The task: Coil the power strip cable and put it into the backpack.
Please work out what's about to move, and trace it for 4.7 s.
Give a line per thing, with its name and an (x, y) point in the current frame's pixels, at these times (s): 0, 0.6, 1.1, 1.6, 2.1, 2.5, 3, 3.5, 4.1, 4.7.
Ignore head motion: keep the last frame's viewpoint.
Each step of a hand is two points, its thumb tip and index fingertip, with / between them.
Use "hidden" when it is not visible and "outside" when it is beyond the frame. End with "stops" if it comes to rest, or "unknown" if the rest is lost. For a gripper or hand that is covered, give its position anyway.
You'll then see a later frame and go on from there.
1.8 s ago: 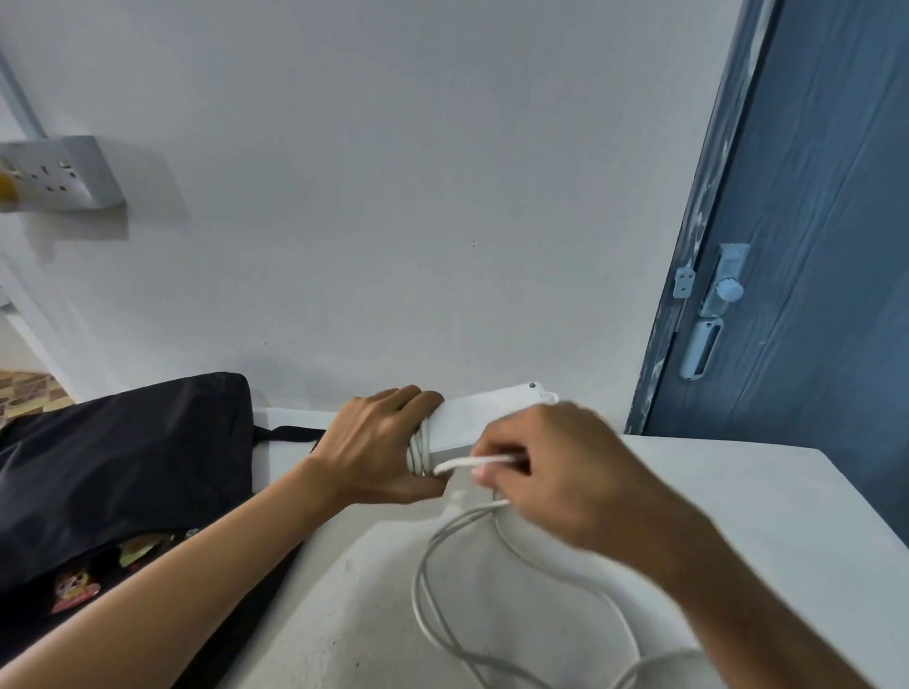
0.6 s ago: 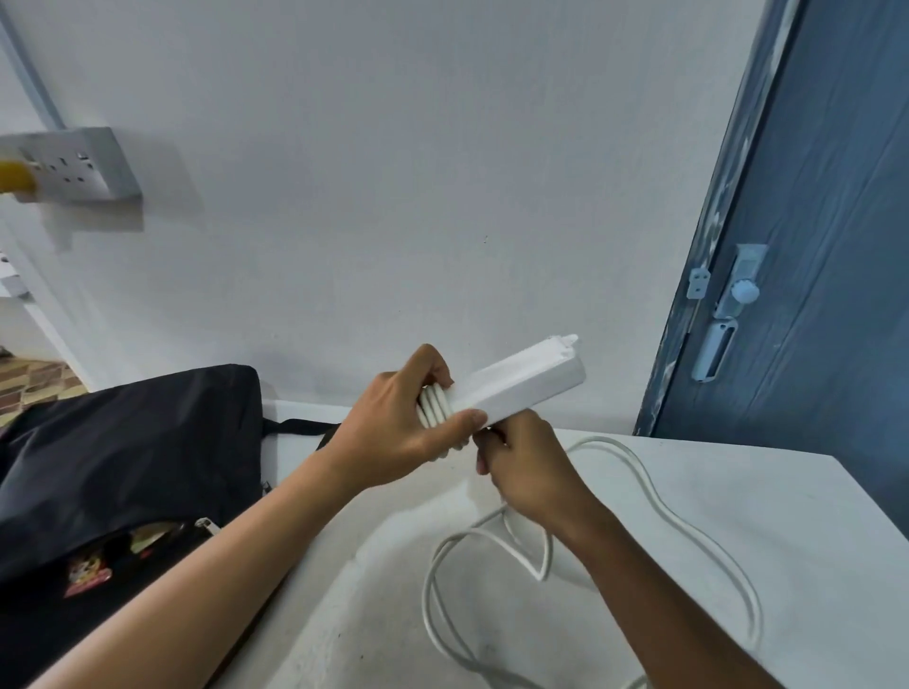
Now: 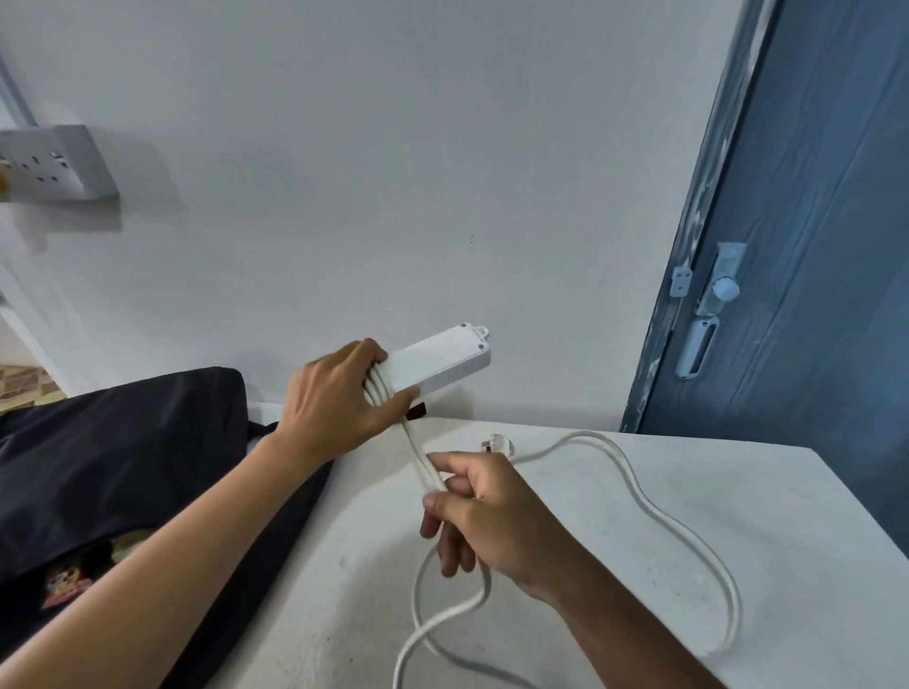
white power strip with cable: (409, 369) (389, 338) (472, 401) (465, 281) (435, 299) (445, 329) (459, 368) (380, 317) (481, 442) (380, 331)
left hand: (413, 388)/(378, 363) (401, 352)/(366, 323) (469, 430)/(450, 377) (441, 278)/(448, 301) (411, 284)/(415, 337) (427, 321)/(420, 306) (461, 423)/(444, 341) (380, 359)/(359, 298) (457, 476)/(460, 363) (400, 368)/(380, 348)
right hand: (434, 496)/(416, 458) (457, 514)/(417, 478) (590, 242)/(575, 253) (483, 348)/(490, 383) (495, 356)/(493, 378) (481, 380)/(494, 404) (481, 427)/(480, 430) (431, 543)/(406, 502) (566, 336)/(552, 345) (500, 394)/(493, 419)

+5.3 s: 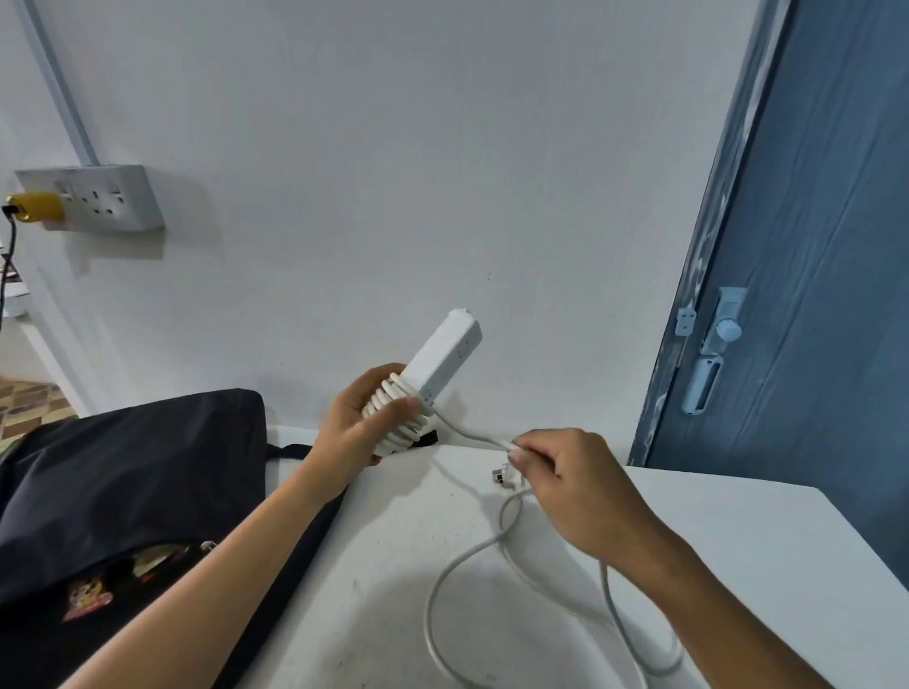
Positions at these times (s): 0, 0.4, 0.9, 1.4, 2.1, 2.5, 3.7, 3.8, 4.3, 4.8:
white power strip with cable: (420, 381) (465, 493) (505, 474) (473, 447) (475, 468) (426, 435) (450, 444) (452, 448) (447, 442) (442, 452)
left hand: (420, 406)/(420, 377) (451, 517)/(481, 457) (482, 503)/(492, 436) (451, 441)/(481, 447) (458, 447)/(468, 465) (438, 450)/(416, 440) (427, 427)/(440, 441) (426, 428)/(442, 445) (432, 448)/(444, 419) (420, 451)/(440, 429)
right hand: (510, 446)/(523, 481) (499, 455)/(495, 460) (527, 481)/(520, 473) (492, 474)/(479, 482) (463, 472)/(459, 491) (489, 531)/(490, 540) (491, 438)/(458, 462) (473, 441)/(455, 477) (466, 465)/(468, 491) (474, 460)/(479, 502)

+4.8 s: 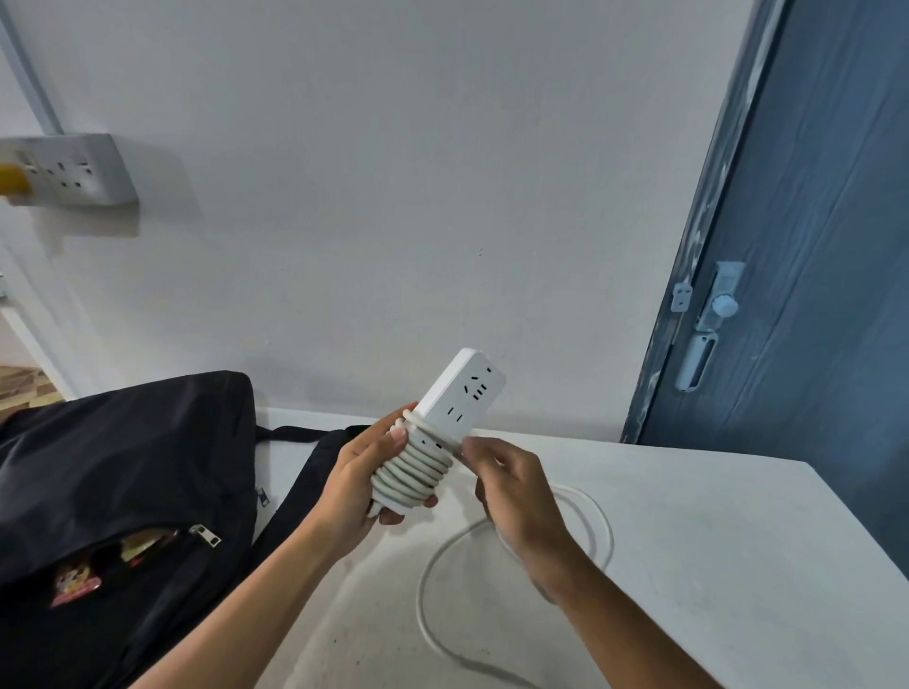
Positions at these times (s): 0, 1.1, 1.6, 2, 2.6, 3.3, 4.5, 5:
white power strip with cable: (433, 432) (457, 425) (449, 426) (420, 434) (457, 417) (431, 419) (414, 398) (393, 320)
left hand: (411, 431)/(431, 408) (459, 437)/(454, 419) (454, 440)/(448, 423) (439, 463)/(433, 408) (444, 428)/(448, 394) (394, 393)/(435, 396) (430, 398)/(410, 388) (403, 314)/(382, 308)
right hand: (466, 439)/(471, 482) (500, 451)/(490, 440) (471, 494)/(455, 474) (471, 462)/(477, 476) (470, 435)/(472, 443) (434, 436)/(434, 430) (455, 517)/(444, 492) (474, 547)/(465, 543)

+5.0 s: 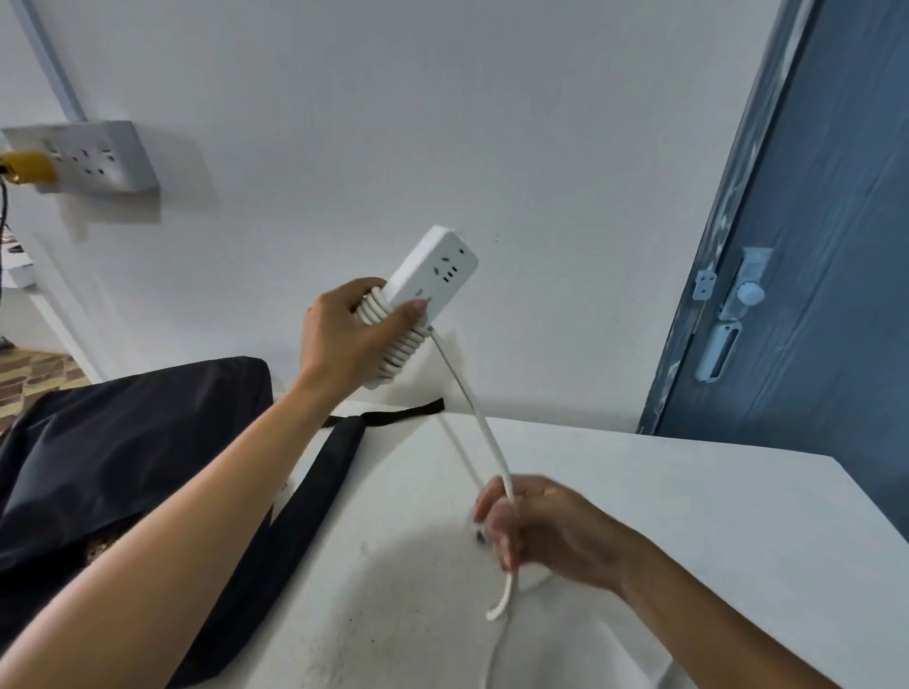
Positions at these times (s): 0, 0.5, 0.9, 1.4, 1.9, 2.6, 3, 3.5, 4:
white power strip with cable: (409, 304) (416, 434) (508, 459) (431, 380) (452, 445) (488, 428) (478, 432) (445, 420) (446, 503)
left hand: (419, 298)/(398, 292) (426, 458)/(432, 414) (501, 472)/(518, 353) (420, 346)/(425, 367) (461, 427)/(468, 401) (463, 379)/(491, 394) (456, 385)/(476, 387) (439, 386)/(444, 414) (465, 487)/(461, 456)
right hand: (489, 531)/(479, 527) (576, 357)/(566, 376) (553, 367)/(549, 369) (509, 422)/(518, 449) (504, 437)/(505, 453) (483, 391)/(466, 401) (474, 417)/(463, 412) (453, 483)/(468, 437) (514, 427)/(500, 428)

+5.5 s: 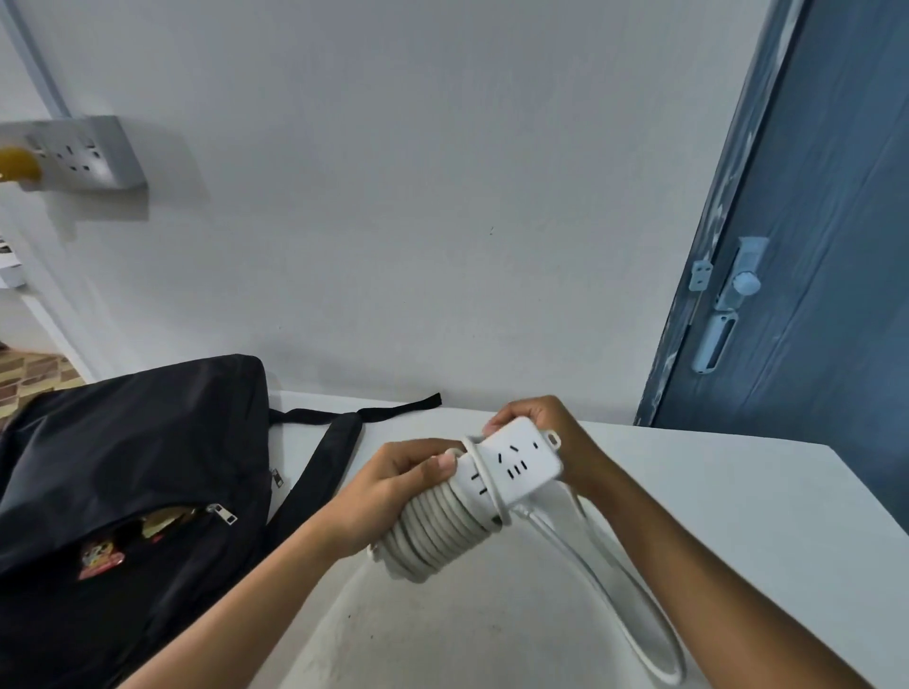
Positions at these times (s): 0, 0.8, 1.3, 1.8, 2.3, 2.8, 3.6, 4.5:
white power strip with cable: (462, 500) (455, 444) (447, 463) (454, 453) (457, 455) (452, 455) (415, 422) (447, 424)
left hand: (457, 457)/(478, 469) (439, 402)/(452, 407) (446, 425)/(463, 421) (443, 423)/(452, 402) (455, 435)/(453, 404) (447, 433)/(441, 401) (433, 426)/(424, 387) (436, 408)/(434, 357)
right hand: (494, 437)/(500, 444) (500, 420)/(481, 434) (455, 452)/(456, 445) (447, 432)/(463, 431) (457, 448)/(479, 426) (449, 432)/(484, 459) (542, 471)/(552, 507) (495, 438)/(506, 469)

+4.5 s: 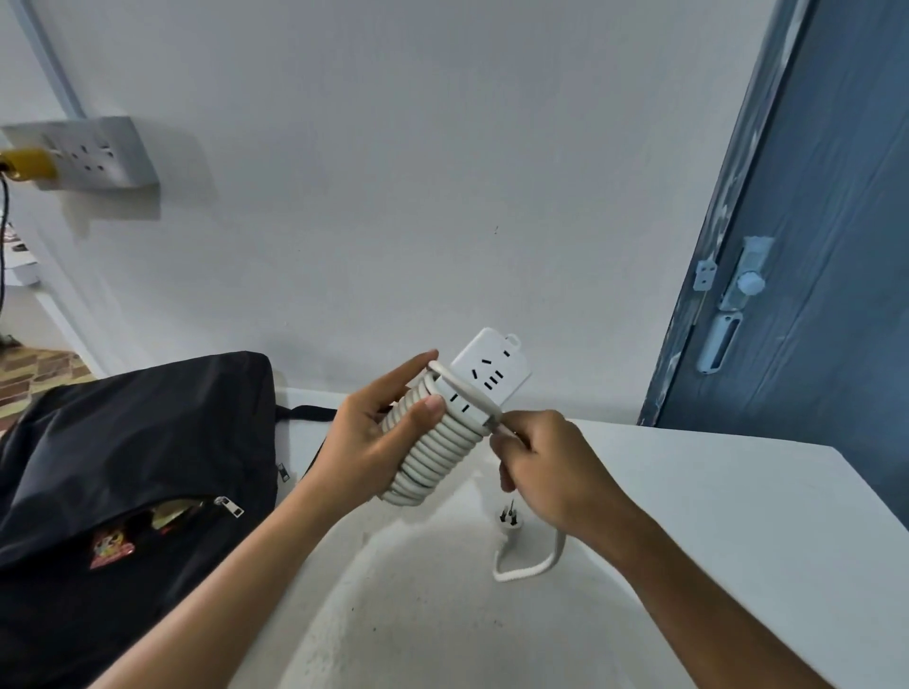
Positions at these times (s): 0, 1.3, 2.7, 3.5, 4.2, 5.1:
white power strip with cable: (450, 419) (445, 440) (424, 425) (473, 517) (463, 491) (427, 489)
left hand: (439, 403)/(438, 353) (438, 425)/(444, 374) (454, 407)/(429, 380) (491, 495)/(501, 455) (473, 459)/(483, 407) (458, 460)/(440, 426)
right hand: (497, 433)/(508, 464) (485, 450)/(482, 447) (485, 566)/(465, 505) (494, 416)/(483, 432) (480, 488)/(487, 453) (487, 546)/(463, 547)

